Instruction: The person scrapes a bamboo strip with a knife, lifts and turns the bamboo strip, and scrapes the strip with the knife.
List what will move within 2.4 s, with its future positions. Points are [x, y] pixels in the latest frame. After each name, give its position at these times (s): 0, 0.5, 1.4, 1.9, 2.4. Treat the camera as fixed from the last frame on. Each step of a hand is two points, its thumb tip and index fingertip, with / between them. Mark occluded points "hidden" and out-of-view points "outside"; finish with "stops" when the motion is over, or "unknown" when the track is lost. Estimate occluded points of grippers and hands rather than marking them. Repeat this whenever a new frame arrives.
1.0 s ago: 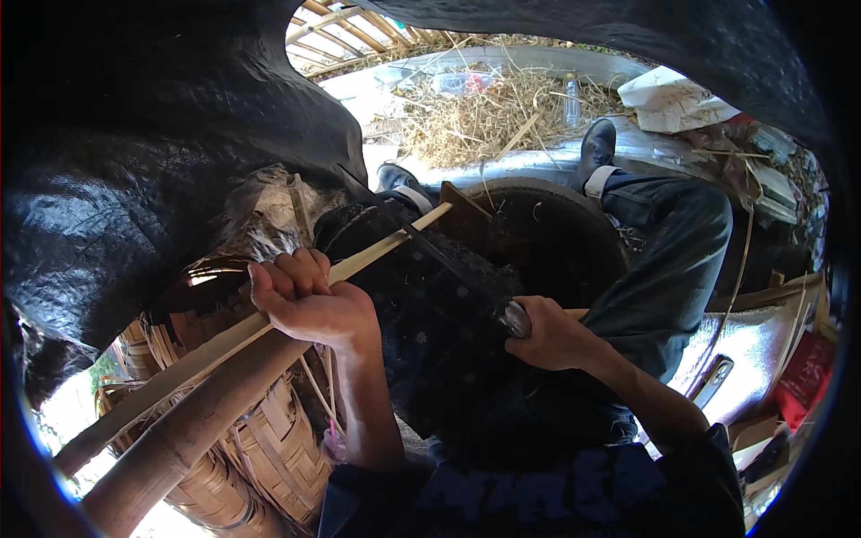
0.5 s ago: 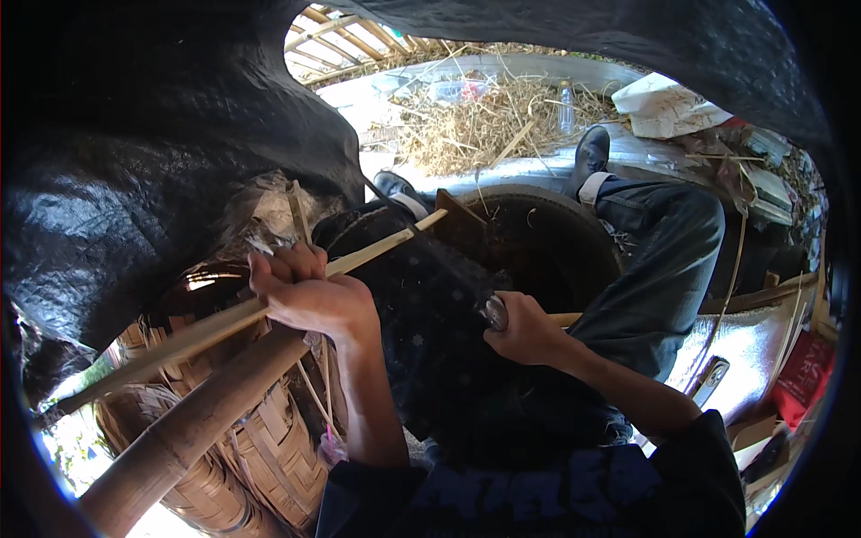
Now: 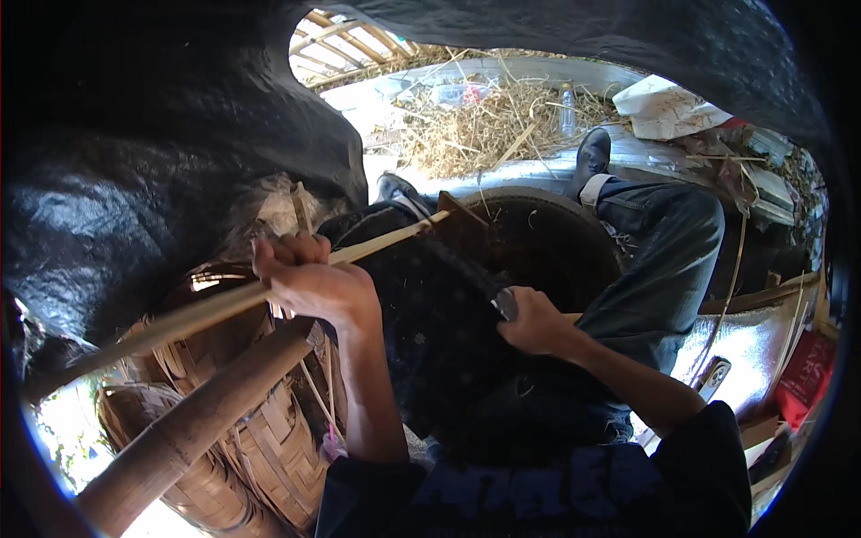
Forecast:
long pale bamboo strip: [250, 295] [257, 294] [259, 299] [258, 288] [261, 277]
long knife with metal handle: [457, 262] [442, 251] [427, 220] [425, 222] [458, 223]
left hand: [257, 246]/[294, 279] [257, 243]/[292, 280] [263, 241]/[298, 275] [263, 235]/[302, 272] [264, 224]/[300, 264]
right hand: [506, 319]/[507, 304] [494, 322]/[495, 306] [488, 323]/[484, 294] [488, 321]/[489, 297] [523, 299]/[527, 285]

